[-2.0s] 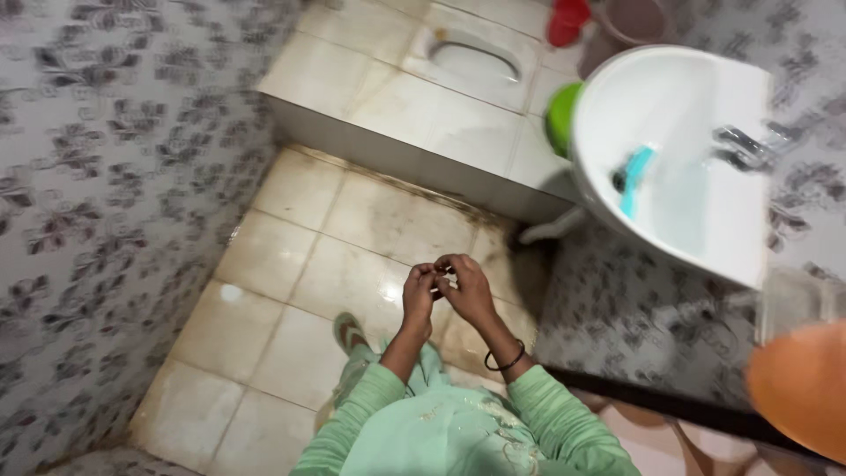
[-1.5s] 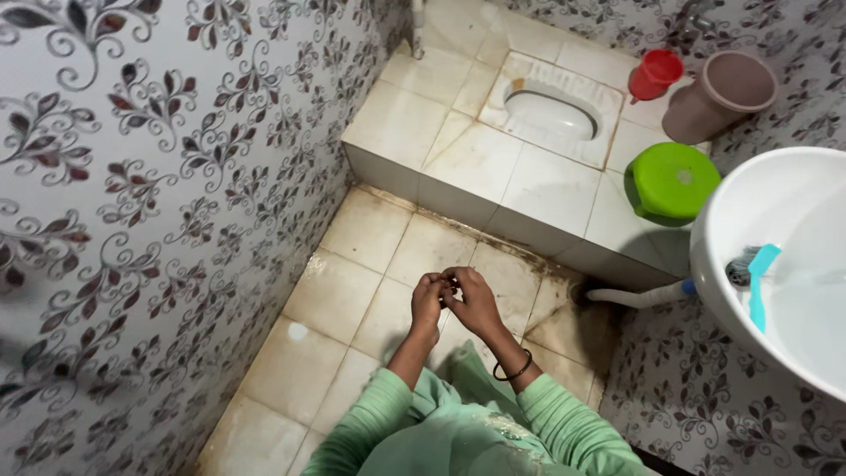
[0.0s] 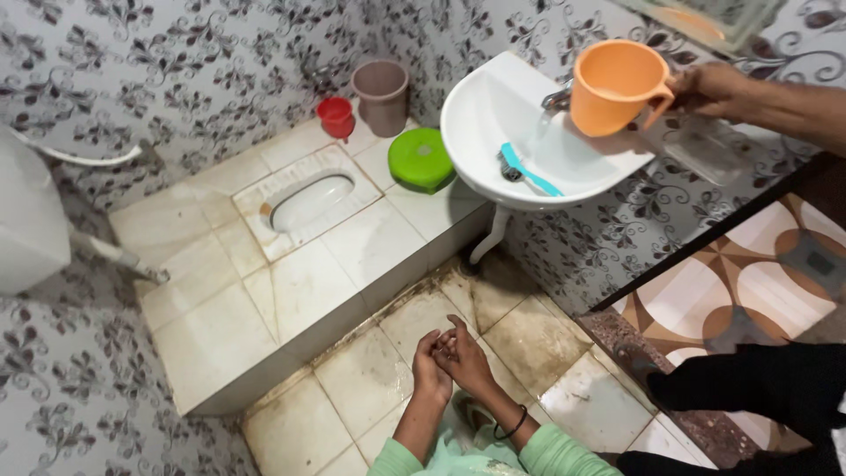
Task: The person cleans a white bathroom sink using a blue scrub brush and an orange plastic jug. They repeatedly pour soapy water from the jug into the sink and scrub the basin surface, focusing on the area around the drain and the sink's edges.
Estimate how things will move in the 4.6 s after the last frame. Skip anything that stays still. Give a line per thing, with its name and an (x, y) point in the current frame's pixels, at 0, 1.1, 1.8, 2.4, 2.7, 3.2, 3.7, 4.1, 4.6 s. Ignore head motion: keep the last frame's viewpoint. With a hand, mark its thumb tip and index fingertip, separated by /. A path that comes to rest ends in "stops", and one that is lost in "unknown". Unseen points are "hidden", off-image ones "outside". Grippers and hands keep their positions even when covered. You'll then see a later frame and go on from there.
left hand: (434, 332)/(444, 334) (429, 337)/(440, 353) (420, 344)/(429, 356) (427, 343)/(434, 357) (428, 345)/(434, 359) (430, 341)/(436, 356) (434, 333)/(439, 348) (471, 278)/(476, 285) (498, 203)/(496, 203)
right hand: (438, 358)/(452, 319) (447, 372)/(440, 350) (436, 373)/(429, 356) (442, 375)/(434, 349) (442, 378)/(437, 361) (443, 372)/(436, 350) (442, 368)/(439, 346) (477, 305)/(477, 282) (522, 208)/(527, 189)

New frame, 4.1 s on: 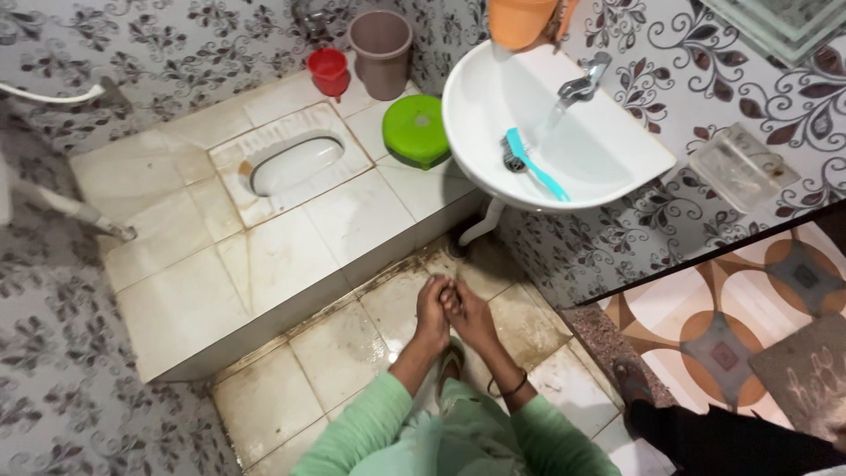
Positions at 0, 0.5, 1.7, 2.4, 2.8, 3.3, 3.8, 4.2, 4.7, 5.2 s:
orange plastic jug: (524, 19) (524, 19) (490, 72) (481, 118) (453, 64) (451, 76) (447, 89) (445, 97) (448, 100) (450, 105)
blue scrub brush: (534, 167) (521, 160) (542, 117) (490, 110) (519, 157) (509, 161) (493, 125) (492, 136) (501, 153) (527, 177)
left hand: (444, 278)/(448, 286) (484, 194)/(483, 192) (461, 75)/(457, 69) (454, 126)/(451, 120) (420, 83)/(414, 79) (419, 91)/(412, 86) (417, 101)/(413, 89) (416, 106)/(417, 93) (417, 109)/(419, 95) (420, 113)/(419, 98)
right hand: (446, 307)/(451, 281) (511, 200)/(520, 178) (573, 163)/(572, 137) (516, 140)/(507, 126) (545, 187)/(540, 172) (512, 194)/(508, 187) (494, 159)/(490, 143) (499, 163)/(488, 148) (516, 181)/(508, 171) (541, 206)/(538, 202)

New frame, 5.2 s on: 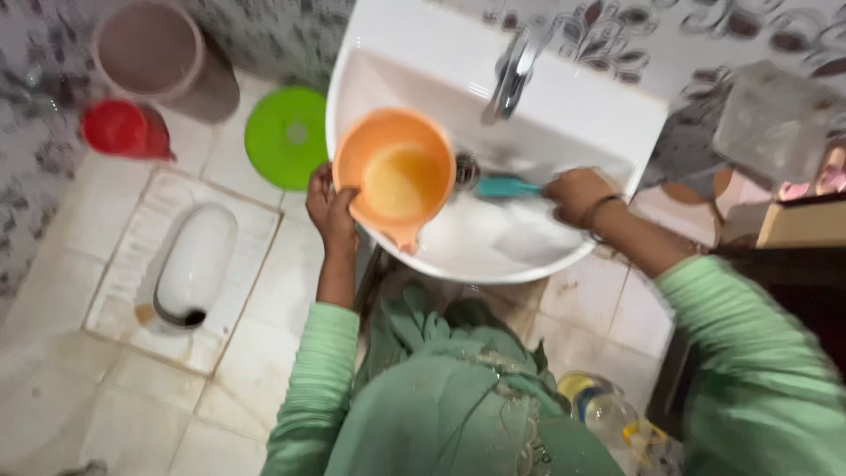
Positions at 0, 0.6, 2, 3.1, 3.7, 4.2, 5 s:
orange plastic jug: (394, 169) (387, 174) (390, 174) (393, 181) (399, 180) (401, 180) (447, 177)
blue scrub brush: (529, 189) (485, 190) (502, 216) (504, 223) (502, 241) (552, 211) (471, 202)
left hand: (352, 189)/(334, 165) (350, 190)/(331, 170) (352, 188)/(332, 167) (355, 192)/(337, 171) (358, 199)/(339, 175) (362, 195)/(346, 173) (402, 166)/(405, 133)
right hand: (561, 210)/(548, 200) (514, 207)/(496, 193) (538, 221)/(520, 207) (537, 234)/(515, 220) (551, 244)/(529, 229) (592, 225)/(569, 214) (509, 219)/(491, 199)

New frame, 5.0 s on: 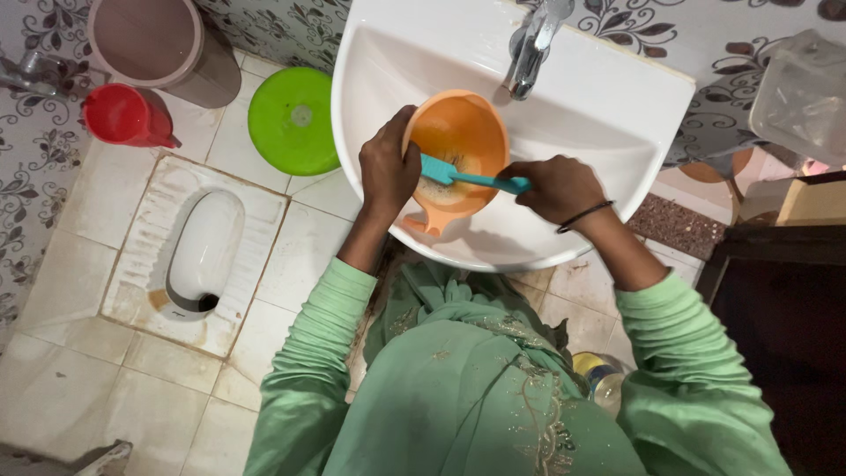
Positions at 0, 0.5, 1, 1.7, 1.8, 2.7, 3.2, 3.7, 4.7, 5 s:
orange plastic jug: (456, 153) (380, 60) (410, 49) (428, 37) (419, 28) (416, 47) (379, 81) (373, 85) (359, 114) (368, 106)
blue scrub brush: (481, 180) (527, 217) (497, 225) (447, 135) (467, 196) (450, 129) (461, 164) (474, 162) (510, 237) (452, 151)
left hand: (408, 142)/(410, 106) (320, 52)/(308, 30) (324, 13)/(330, 27) (394, 37)/(366, 37) (425, 47)/(395, 47) (413, 63)/(406, 59) (375, 145)/(334, 118) (343, 141)/(326, 119) (313, 122)/(314, 124) (298, 118)/(311, 131)
right hand: (522, 197)/(503, 177) (562, 237)/(545, 212) (544, 217)/(512, 208) (476, 171)/(460, 154) (492, 207)/(464, 193) (483, 161)/(465, 138) (503, 177)/(478, 167) (509, 177)/(486, 165) (555, 245)/(526, 234) (483, 184)/(463, 166)

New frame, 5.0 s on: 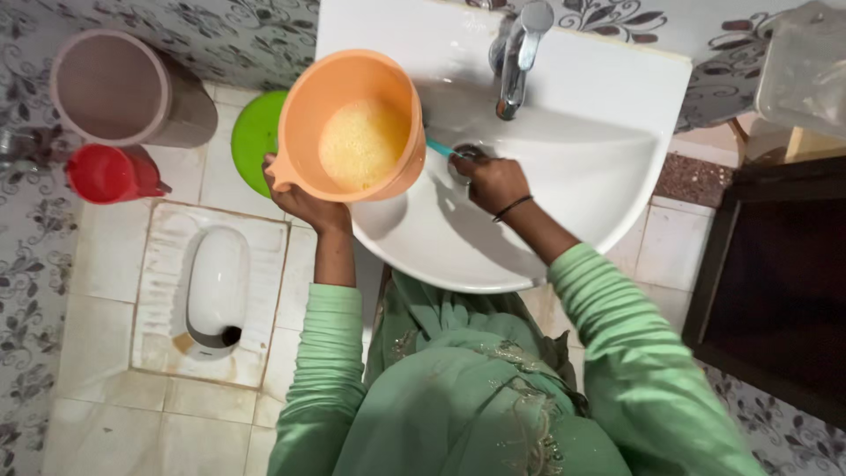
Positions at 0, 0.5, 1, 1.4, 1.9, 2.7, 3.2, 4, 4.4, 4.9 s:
orange plastic jug: (350, 127) (353, 121) (353, 123) (351, 124) (357, 129) (358, 126) (360, 124) (366, 116) (369, 117) (371, 125)
blue scrub brush: (446, 151) (461, 142) (485, 141) (623, 160) (528, 144) (615, 163) (526, 228) (463, 210) (467, 160) (496, 185)
left hand: (281, 155)/(297, 164) (271, 155)/(298, 159) (276, 156)/(302, 163) (278, 153)/(303, 160) (283, 151)/(300, 164) (279, 155)/(296, 161) (276, 150)/(298, 155) (291, 141)/(307, 150) stops
right hand: (483, 179)/(459, 164) (490, 160)/(474, 152) (512, 161)/(492, 138) (628, 180)/(615, 163) (554, 156)/(528, 144) (631, 180)/(618, 164) (541, 234)/(554, 229) (479, 219)/(492, 217) (487, 180)/(487, 174) (515, 209)/(518, 196)

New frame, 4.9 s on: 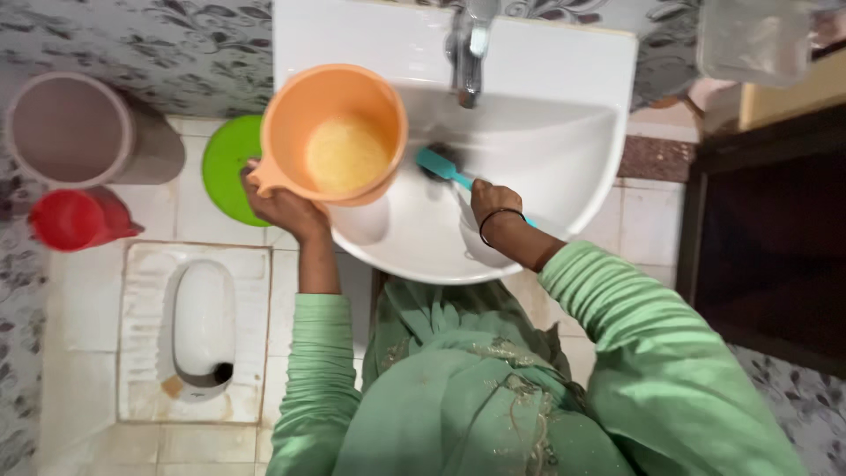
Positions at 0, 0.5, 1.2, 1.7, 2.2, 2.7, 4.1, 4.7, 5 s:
orange plastic jug: (333, 135) (327, 128) (327, 124) (328, 126) (328, 126) (335, 126) (418, 173) (359, 133) (328, 123)
blue scrub brush: (467, 182) (466, 178) (438, 234) (426, 233) (449, 236) (442, 209) (491, 171) (574, 197) (506, 219)
left hand: (256, 160)/(269, 165) (245, 155)/(267, 163) (246, 150)/(267, 160) (248, 150)/(271, 157) (248, 155)/(268, 160) (251, 154)/(274, 161) (341, 149)/(348, 148) (275, 141)/(280, 146) (252, 145)/(255, 147)
right hand: (488, 203)/(489, 190) (484, 195)/(481, 180) (469, 251)/(481, 246) (465, 253)/(471, 243) (486, 258)/(492, 249) (474, 236)/(471, 223) (500, 180)/(482, 164) (614, 223)/(598, 191) (511, 220)/(530, 227)

